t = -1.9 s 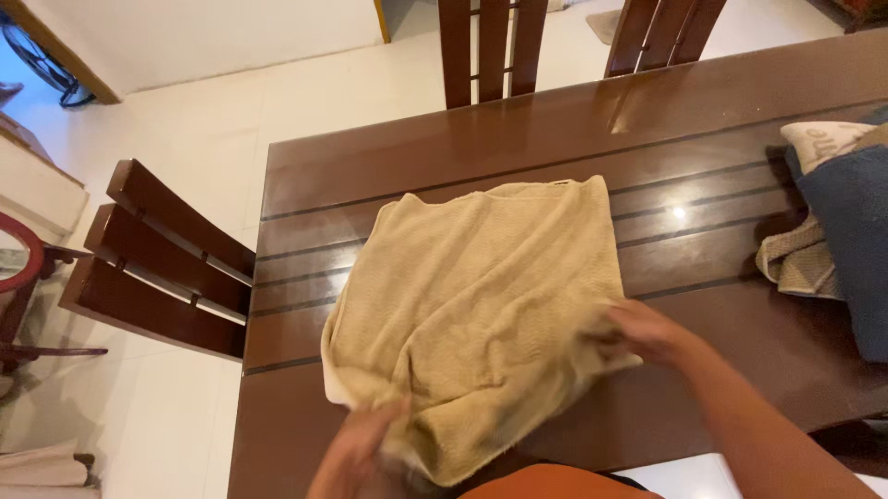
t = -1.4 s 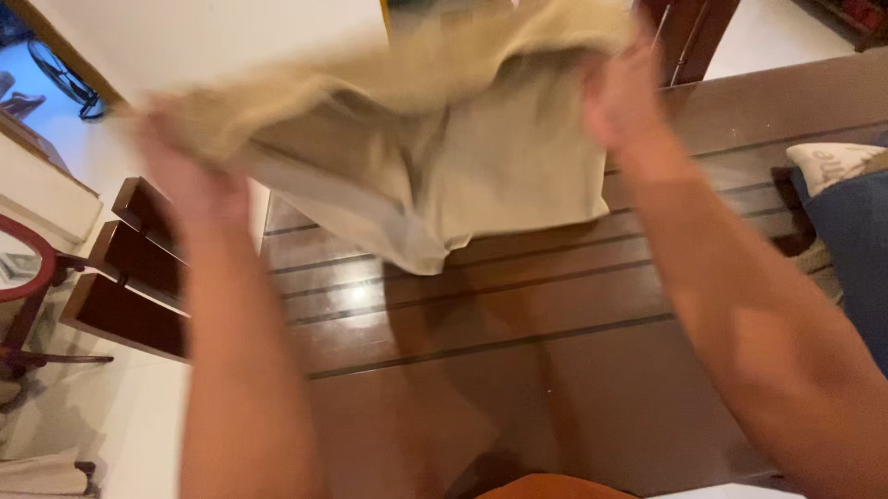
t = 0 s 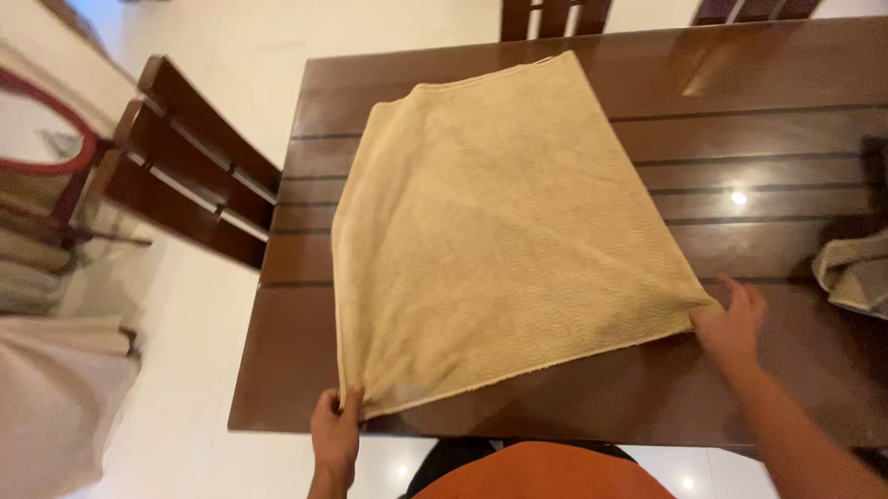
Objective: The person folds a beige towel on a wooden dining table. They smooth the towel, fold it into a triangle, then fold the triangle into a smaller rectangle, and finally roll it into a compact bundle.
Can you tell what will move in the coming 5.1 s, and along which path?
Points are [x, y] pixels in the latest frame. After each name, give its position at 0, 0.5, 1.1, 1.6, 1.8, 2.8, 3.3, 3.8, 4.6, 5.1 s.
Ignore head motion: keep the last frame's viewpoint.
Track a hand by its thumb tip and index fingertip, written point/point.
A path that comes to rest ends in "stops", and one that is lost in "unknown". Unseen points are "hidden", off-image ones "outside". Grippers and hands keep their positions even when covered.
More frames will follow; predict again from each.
beige towel: [499, 233] [495, 227] [453, 223] [486, 237] [473, 233] [451, 230] [453, 226] [455, 225] [438, 197] [455, 215]
left hand: [357, 386]/[359, 399] [405, 353]/[414, 347] [379, 272]/[399, 280] [385, 205]/[410, 208] [374, 183]/[395, 182] [367, 191]/[368, 191] [369, 150]/[367, 149] [389, 141]/[388, 135] [383, 134]/[403, 143] [366, 133]/[374, 141]
right hand: [703, 311]/[722, 284] [407, 386]/[399, 331] [380, 365]/[389, 360] [414, 393]/[422, 386] [410, 392]/[418, 387] [380, 379]/[414, 372] [371, 320]/[384, 315] [367, 292]/[384, 292] [349, 271]/[373, 269] [394, 371]/[408, 384]

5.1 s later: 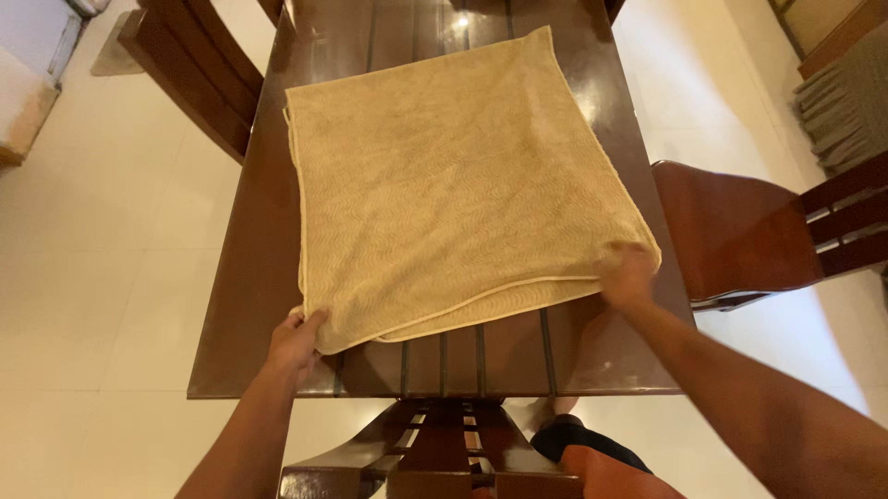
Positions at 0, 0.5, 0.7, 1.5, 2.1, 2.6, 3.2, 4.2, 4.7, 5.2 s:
beige towel: [458, 190] [451, 188] [455, 183] [458, 183] [459, 185] [457, 200] [463, 210] [456, 203] [456, 203] [448, 211]
left hand: [323, 309]/[324, 312] [326, 332]/[326, 329] [331, 337]/[332, 335] [333, 335]/[318, 334] [315, 339]/[323, 340] [295, 347]/[305, 350] [308, 355]/[311, 361] [562, 291]/[518, 249] [650, 299]/[613, 270] [626, 252]/[590, 230]
right hand: [598, 264]/[608, 248] [639, 243]/[640, 249] [635, 245]/[641, 250] [633, 248]/[637, 254] [620, 251]/[625, 256] [678, 224]/[680, 231] [676, 259]/[681, 261] [650, 271]/[633, 238] [707, 256]/[686, 227] [673, 198]/[651, 178]

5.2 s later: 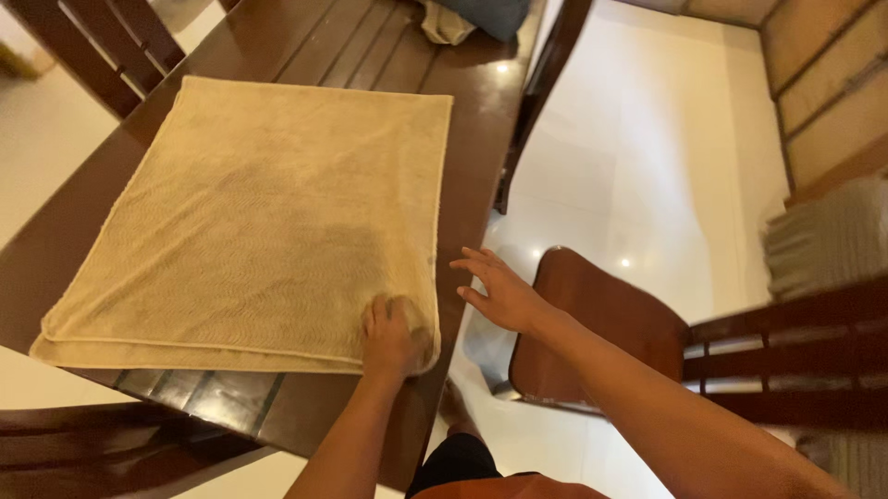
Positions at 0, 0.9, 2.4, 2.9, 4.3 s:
beige towel: [271, 229] [297, 201] [292, 217] [293, 219] [274, 225]
left hand: [426, 333]/[401, 298] [428, 303]/[410, 279] [402, 364]/[375, 357] [427, 194]/[392, 197] [359, 224]/[346, 230]
right hand: [462, 294]/[455, 266] [448, 177]/[435, 159] [434, 102]/[436, 104] [386, 70]/[374, 70] [401, 220]/[378, 210]

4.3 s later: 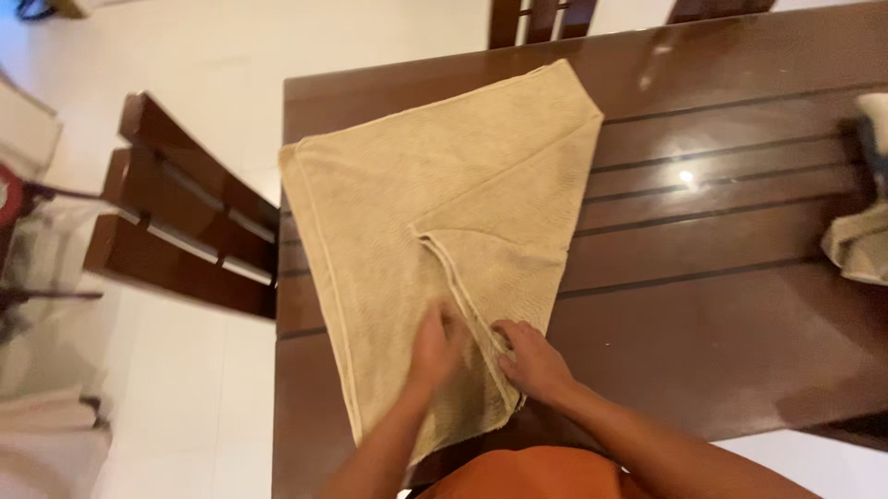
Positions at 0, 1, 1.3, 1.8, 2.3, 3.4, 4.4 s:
beige towel: [437, 243] [432, 252] [425, 242] [428, 232] [405, 201] [388, 199] [414, 217]
left hand: [463, 320]/[453, 311] [432, 300]/[416, 289] [437, 246]/[420, 238] [439, 242]/[429, 220] [338, 160]/[332, 125] [398, 345]/[368, 311] [343, 445]/[323, 460]
right hand: [498, 357]/[497, 326] [495, 365]/[488, 339] [496, 363]/[495, 331] [481, 345]/[482, 314] [420, 327]/[422, 282] [438, 270]/[464, 244] [466, 312]/[465, 315]

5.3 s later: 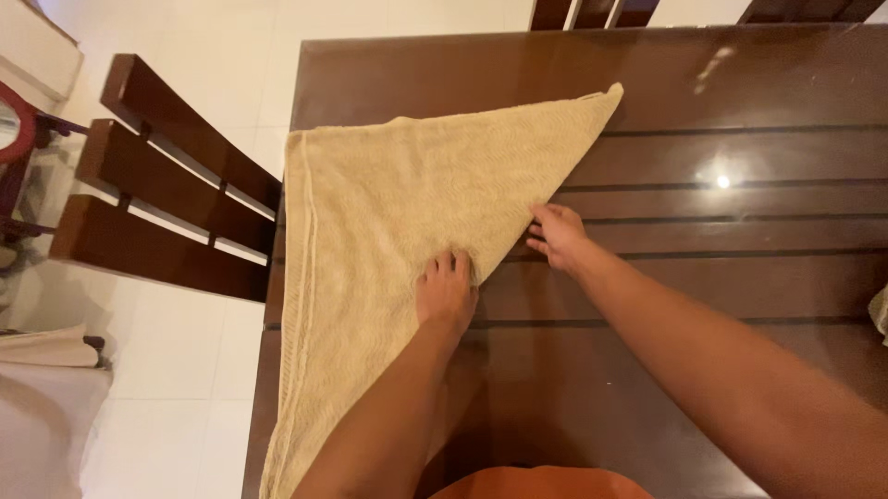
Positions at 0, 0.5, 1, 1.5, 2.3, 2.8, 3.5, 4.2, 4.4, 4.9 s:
beige towel: [402, 236] [402, 249] [483, 246] [493, 251] [484, 271] [474, 290] [483, 289] [475, 291] [470, 289] [480, 289]
left hand: [471, 291]/[463, 256] [468, 314]/[473, 301] [401, 334]/[383, 311] [311, 368]/[289, 381] [398, 283]/[370, 259] [407, 256]/[379, 242] [405, 248]/[383, 242] [364, 294]/[348, 303] [357, 296]/[343, 304] [332, 349]/[303, 350]
right hand: [532, 205]/[534, 207] [548, 156]/[532, 164] [696, 219]/[694, 217] [727, 226]/[717, 223] [518, 241]/[522, 229] [447, 173]/[448, 153] [451, 171]/[446, 146] [439, 151]/[438, 142] [434, 142]/[430, 133] [443, 141]/[437, 126]

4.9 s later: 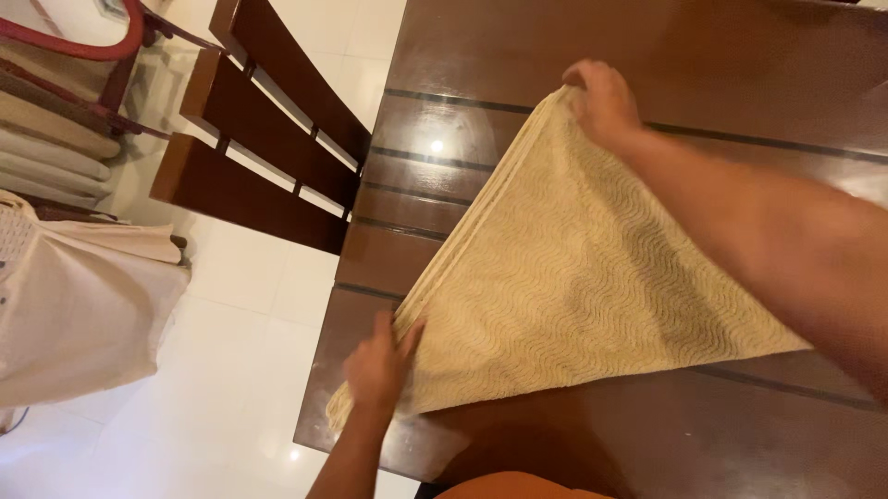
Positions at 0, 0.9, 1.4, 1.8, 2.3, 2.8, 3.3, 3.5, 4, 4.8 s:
beige towel: [583, 277] [617, 270] stops
left hand: [421, 325]/[391, 320] [487, 358]/[465, 315] [539, 364]/[512, 321] [663, 374]/[656, 323] [651, 356]/[637, 307] [651, 347]/[630, 298] [655, 346]/[632, 298] [660, 341]/[637, 297] [528, 365]/[497, 326] [565, 309]/[555, 266]
right hand: [570, 100]/[566, 80] [587, 333]/[586, 292] [792, 305]/[814, 268] [680, 388]/[685, 348] outside [735, 314]/[719, 280] outside [816, 305]/[820, 268] [789, 309]/[798, 273] [619, 255]/[611, 219]

